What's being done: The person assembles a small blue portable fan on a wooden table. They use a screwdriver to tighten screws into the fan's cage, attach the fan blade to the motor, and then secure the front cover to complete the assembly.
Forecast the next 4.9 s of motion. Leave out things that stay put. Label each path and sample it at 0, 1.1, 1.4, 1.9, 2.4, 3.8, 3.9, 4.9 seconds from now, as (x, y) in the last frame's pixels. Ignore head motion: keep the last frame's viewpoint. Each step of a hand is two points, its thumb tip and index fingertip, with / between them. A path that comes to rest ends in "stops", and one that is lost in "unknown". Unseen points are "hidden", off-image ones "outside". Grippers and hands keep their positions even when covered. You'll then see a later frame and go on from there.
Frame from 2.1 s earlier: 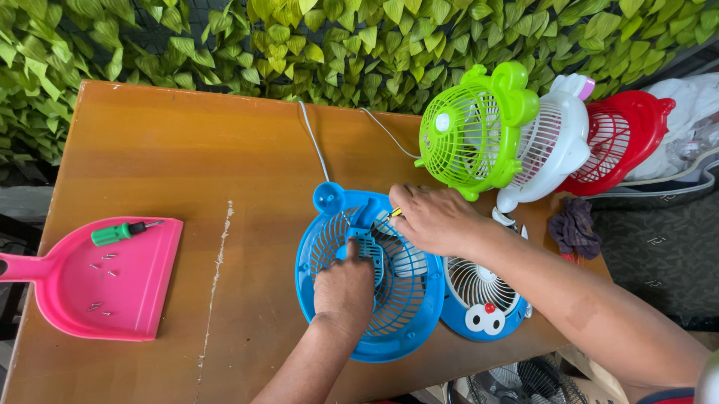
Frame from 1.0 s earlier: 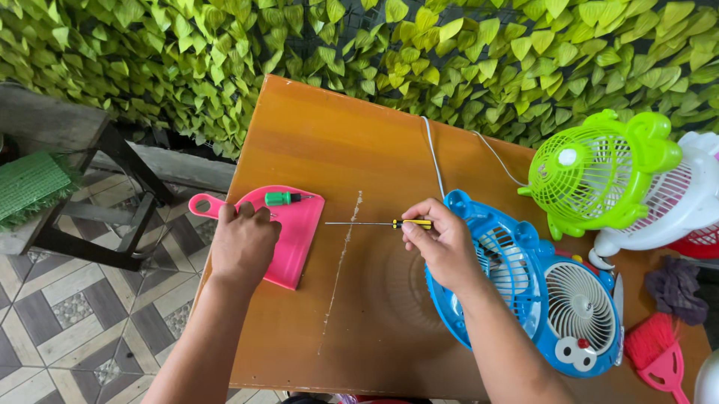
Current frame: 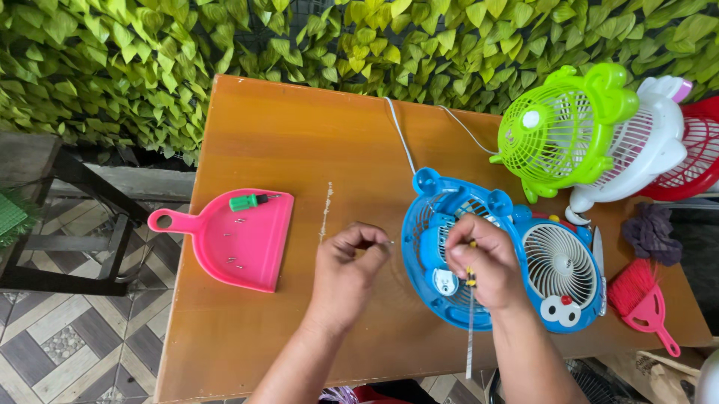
yellow and black screwdriver: (471, 290) hidden hidden hidden hidden (506, 295) (508, 295) (486, 292)
left hand: (385, 246)/(386, 247) (479, 280)/(471, 269) (437, 280)/(395, 253) (436, 285)/(398, 258) (438, 286)/(398, 258) (434, 285)/(399, 254) stops
right hand: (451, 253)/(450, 247) (524, 291)/(527, 286) (473, 291)/(471, 287) (461, 295)/(453, 291) (457, 296)/(450, 291) (515, 292)/(513, 287) (516, 293)/(515, 288) (494, 302)/(489, 283)

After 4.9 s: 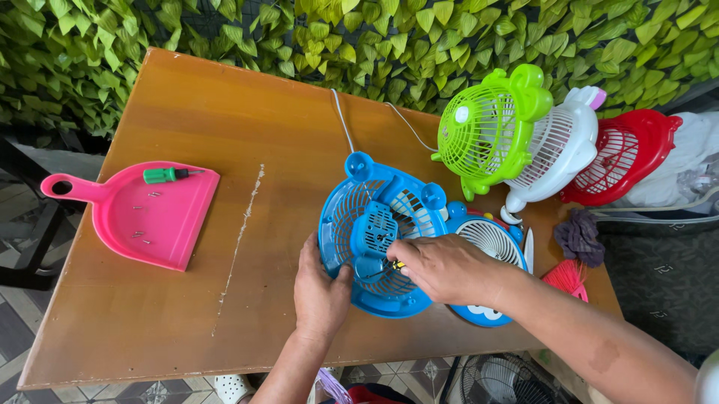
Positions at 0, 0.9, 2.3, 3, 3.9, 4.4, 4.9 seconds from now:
yellow and black screwdriver: (393, 267) hidden (378, 267) (377, 263) (378, 266) (372, 270) hidden
left hand: (346, 266)/(314, 230) (343, 267)/(315, 228) (337, 262)/(311, 228) (332, 259)/(309, 227) stops
right hand: (400, 277)/(397, 258) (378, 278)/(394, 261) (378, 276)/(392, 261) (376, 273)/(388, 257) (375, 276)/(392, 261) (373, 279)/(386, 271) (367, 283)/(369, 268)

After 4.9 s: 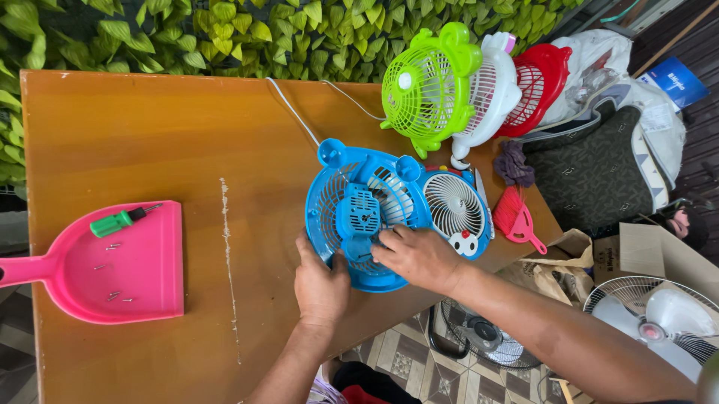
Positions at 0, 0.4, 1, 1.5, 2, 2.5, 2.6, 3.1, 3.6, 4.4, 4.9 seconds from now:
blue fan rear cage: (366, 218) (367, 217) (370, 218) (322, 239) (347, 228) stops
blue Doraemon fan front cover: (454, 212) (454, 212) (454, 212) (454, 212) (454, 212) (450, 216) (447, 216) (446, 215) (443, 218) (467, 217) (476, 215)
left hand: (340, 254)/(305, 229) (339, 253)/(305, 226) (345, 253)/(306, 228) (296, 273)/(254, 259) (380, 242)/(365, 210) (422, 223)/(417, 199) (424, 223)/(421, 203) (452, 236)/(449, 223) (458, 246)/(428, 220) (440, 234)/(448, 221) (446, 197)/(467, 195)
right hand: (381, 266)/(379, 252) (398, 254)/(366, 245) (413, 254)/(385, 245) (434, 216)/(430, 207) (452, 204)/(454, 194) (451, 218)/(455, 197) (446, 233)/(451, 197) (463, 209)/(474, 181) (477, 203)/(478, 202) (484, 289)/(487, 269) (474, 288)/(479, 268)

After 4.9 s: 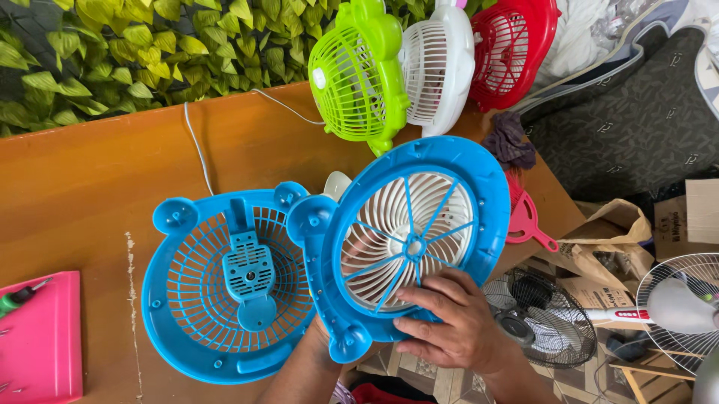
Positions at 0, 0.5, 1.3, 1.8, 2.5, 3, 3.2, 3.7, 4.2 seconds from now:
blue Doraemon fan front cover: (412, 242) (409, 230) (417, 227) (427, 227) (451, 265) (468, 274) (469, 270) (480, 245) (468, 227)
pink hand brush with red bristles: (522, 217) (522, 217) (522, 217) (515, 214) (581, 249) (504, 274) (486, 259) (486, 200) (554, 249)
left hand: (356, 230)/(393, 220) (359, 220)/(396, 209) (342, 233)/(359, 218) (375, 235)/(380, 237) (394, 272)/(400, 273) (399, 354)/(406, 314) (405, 341)/(423, 303) (437, 309)/(459, 272) (435, 281)/(435, 249)
right hand: (396, 351)/(402, 324) (414, 320)/(425, 307) (475, 233)/(488, 205) (532, 241)/(538, 216) (628, 272)/(629, 271) (588, 248)/(568, 243) (578, 228)/(559, 229) (564, 198)/(549, 200) (512, 226)/(491, 211)

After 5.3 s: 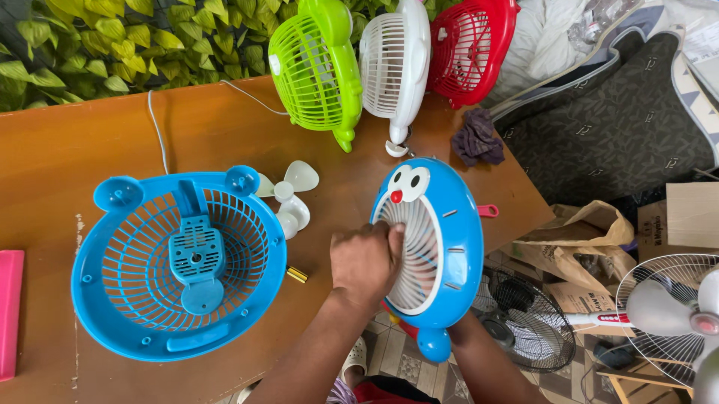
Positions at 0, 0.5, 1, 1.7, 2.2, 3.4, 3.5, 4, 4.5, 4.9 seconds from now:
blue Doraemon fan front cover: (426, 247) (430, 239) (436, 232) (425, 226) (407, 219) (442, 354) (447, 356) (439, 310) (444, 275) (425, 257)
left hand: (400, 229)/(386, 240) (397, 236)/(380, 218) (391, 237)/(383, 209) (319, 234)/(338, 235) (283, 215)/(332, 214) outside outside (367, 399)/(325, 363) (418, 316)/(414, 304) (367, 288)/(364, 285)
right hand: (435, 241)/(410, 220) (444, 229)/(425, 206) (443, 223)/(426, 201) (429, 216)/(415, 196) (419, 212)/(399, 195) (415, 340)/(398, 288) (418, 344)/(401, 291) (447, 313)/(431, 275) (448, 272)/(437, 244) (419, 266)/(412, 241)

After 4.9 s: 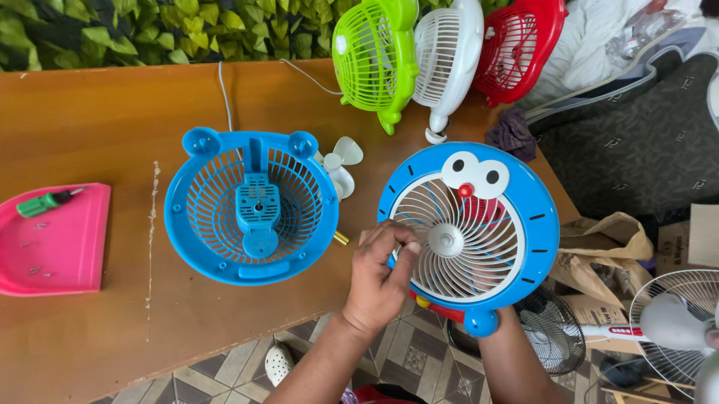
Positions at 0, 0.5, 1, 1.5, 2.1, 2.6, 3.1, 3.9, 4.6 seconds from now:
blue Doraemon fan front cover: (465, 230) (483, 218) (498, 213) (512, 208) (494, 207) (467, 203) (473, 207) (482, 208) (489, 223)
left hand: (415, 247)/(412, 244) (451, 244)/(452, 217) (432, 199)/(435, 202) (485, 221)/(490, 212) (478, 221)/(479, 208) (440, 197)/(434, 196) (453, 204)/(447, 201) (467, 226)/(469, 203) (458, 231)/(458, 218)

